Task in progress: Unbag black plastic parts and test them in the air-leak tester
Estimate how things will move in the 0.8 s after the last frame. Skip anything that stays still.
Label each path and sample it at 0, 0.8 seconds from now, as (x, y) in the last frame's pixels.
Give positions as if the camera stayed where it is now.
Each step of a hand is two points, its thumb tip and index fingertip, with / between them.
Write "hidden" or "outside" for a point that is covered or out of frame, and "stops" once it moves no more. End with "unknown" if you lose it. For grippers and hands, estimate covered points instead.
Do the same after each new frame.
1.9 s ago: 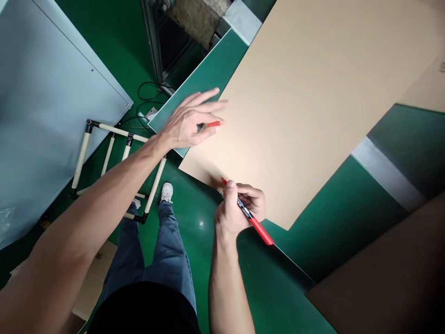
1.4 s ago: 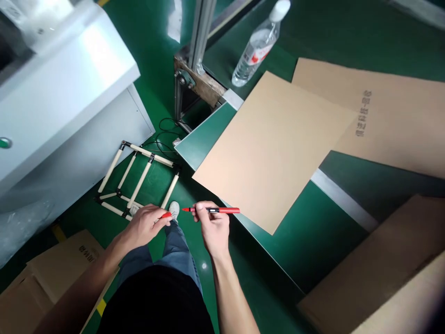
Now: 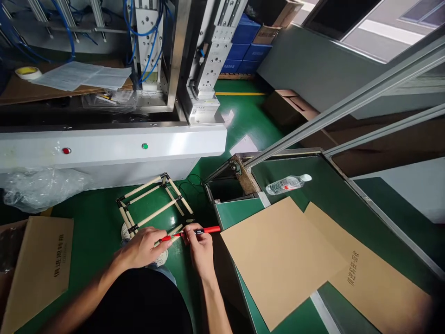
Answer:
red marker pen: (198, 232) (171, 227)
red marker cap: (165, 238) (149, 237)
left hand: (169, 238)/(158, 246) (150, 237)/(142, 247)
right hand: (185, 224)/(182, 233) (156, 223)/(159, 230)

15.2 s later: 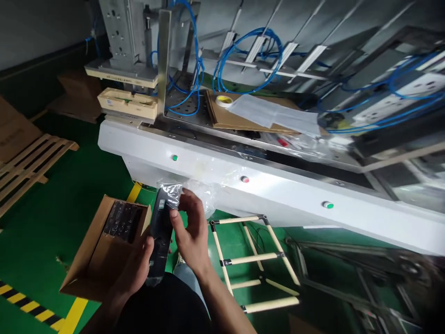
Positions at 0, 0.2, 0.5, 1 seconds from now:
long black plastic part: (161, 234) (170, 238) (171, 259) (173, 254)
clear plastic bag: (161, 232) (170, 236) (173, 257) (173, 255)
left hand: (153, 233)/(162, 231) (158, 242)/(166, 234) (154, 254)/(159, 253) (162, 234)/(176, 244)
right hand: (173, 207)/(179, 189) (184, 205)/(196, 186) (210, 212)/(206, 214) (255, 198)/(244, 200)

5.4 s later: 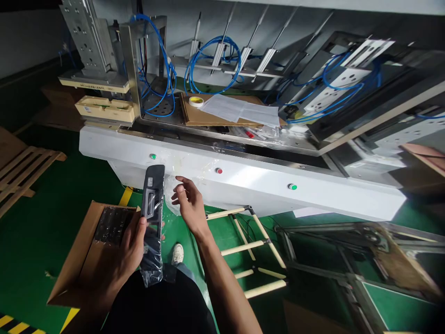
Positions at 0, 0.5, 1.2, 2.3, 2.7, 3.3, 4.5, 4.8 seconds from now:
long black plastic part: hidden (150, 232) (143, 223) (127, 213) (121, 210) (132, 212) (148, 228) (152, 226)
clear plastic bag: hidden (151, 240) (147, 232) (138, 225) (136, 223) (143, 219) (144, 272) (140, 273)
right hand: (176, 182)/(173, 180) (191, 175)/(180, 180) (162, 201)/(159, 211) (150, 234)/(157, 245) (149, 227)/(157, 239) (166, 215)/(173, 195) (223, 223)/(219, 192) (163, 213)/(164, 218)

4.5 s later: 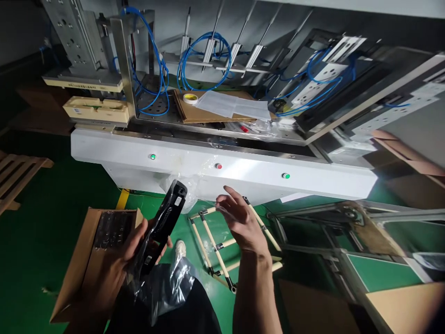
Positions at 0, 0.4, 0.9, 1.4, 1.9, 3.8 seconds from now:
long black plastic part: (159, 232) (163, 231) (172, 219) (227, 206) (234, 210) (168, 170)
clear plastic bag: (161, 278) (157, 280) (155, 253) (157, 203) (195, 207) hidden
left hand: (144, 218)/(161, 228) (164, 231)/(170, 228) (170, 210)/(167, 203) (132, 172)/(134, 177) (197, 200)/(197, 191) (162, 185)/(154, 175)
right hand: (240, 221)/(228, 189) (175, 216)/(174, 221) (173, 212)/(177, 220) (233, 186)/(220, 190) (230, 188)/(224, 191) (182, 164)/(188, 145)

